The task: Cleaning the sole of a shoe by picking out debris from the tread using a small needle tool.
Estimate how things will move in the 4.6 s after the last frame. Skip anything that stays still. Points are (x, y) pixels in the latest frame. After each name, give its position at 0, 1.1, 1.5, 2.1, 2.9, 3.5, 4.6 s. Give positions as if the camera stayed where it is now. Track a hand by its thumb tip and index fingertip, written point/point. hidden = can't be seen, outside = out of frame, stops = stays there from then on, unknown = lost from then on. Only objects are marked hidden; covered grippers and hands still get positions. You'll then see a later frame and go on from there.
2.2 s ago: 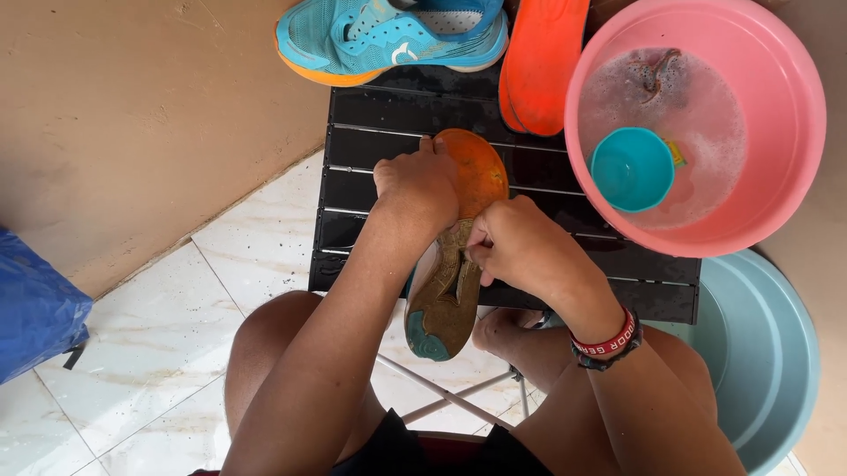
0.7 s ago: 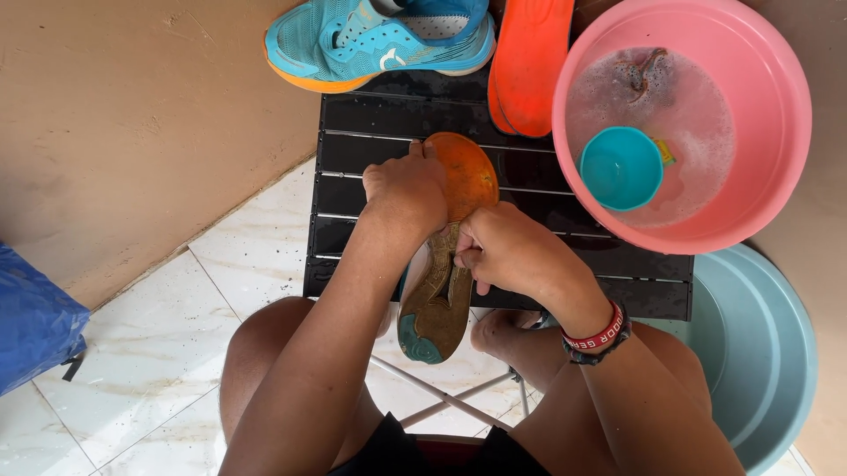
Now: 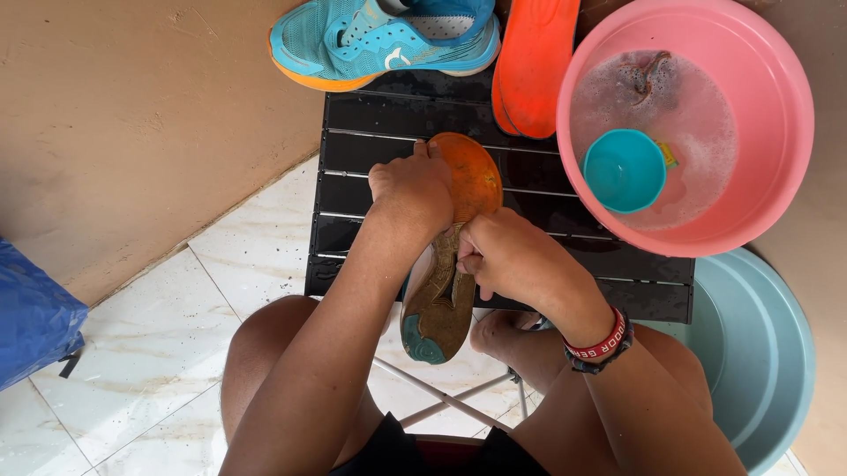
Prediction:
small needle tool: (457, 262) (453, 246) (452, 249) (450, 242) (453, 242) (456, 247) (464, 251)
right hand: (467, 266)/(467, 278) (460, 247)/(450, 250) (460, 247)/(449, 253) (457, 239)/(442, 239) (455, 236)/(442, 235) (467, 248)/(452, 241) (473, 255)/(462, 257)

